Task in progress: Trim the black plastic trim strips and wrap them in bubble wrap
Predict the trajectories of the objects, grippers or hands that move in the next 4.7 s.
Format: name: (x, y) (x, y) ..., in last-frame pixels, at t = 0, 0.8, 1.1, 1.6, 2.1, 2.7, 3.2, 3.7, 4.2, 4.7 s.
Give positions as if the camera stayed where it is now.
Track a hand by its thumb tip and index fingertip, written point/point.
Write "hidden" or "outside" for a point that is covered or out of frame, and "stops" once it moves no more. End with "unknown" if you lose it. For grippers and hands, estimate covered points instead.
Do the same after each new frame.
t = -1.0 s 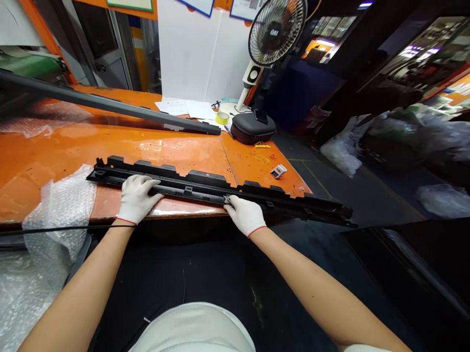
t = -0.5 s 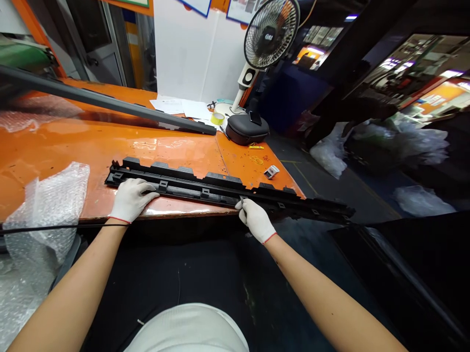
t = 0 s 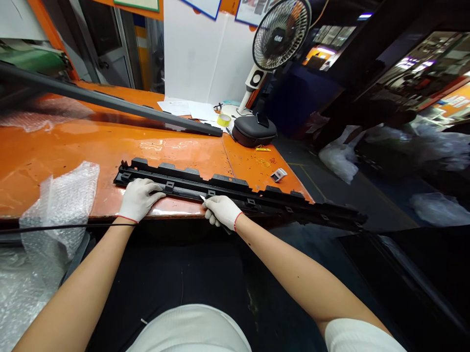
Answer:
long black plastic trim strip with tabs: (242, 197) (241, 196) (241, 195) (241, 196) (243, 196) (260, 202) stops
slim metal utility knife: (215, 214) (209, 199) (208, 198) (206, 199) (206, 196) (221, 202) (215, 228) (211, 225) (206, 215) (203, 201)
left hand: (164, 191)/(161, 193) (165, 190)/(163, 192) (164, 190)/(162, 192) (164, 191)/(162, 193) (164, 192)/(162, 192) (153, 178)/(131, 161) (154, 178)/(150, 178) stops
right hand: (205, 205)/(203, 209) (212, 203)/(205, 198) (211, 202)/(204, 198) (210, 202)/(203, 197) (202, 196)/(201, 194) (217, 202)/(219, 206) (206, 213)/(203, 217) (202, 213)/(198, 216) (197, 213)/(196, 220) (210, 208)/(201, 199)

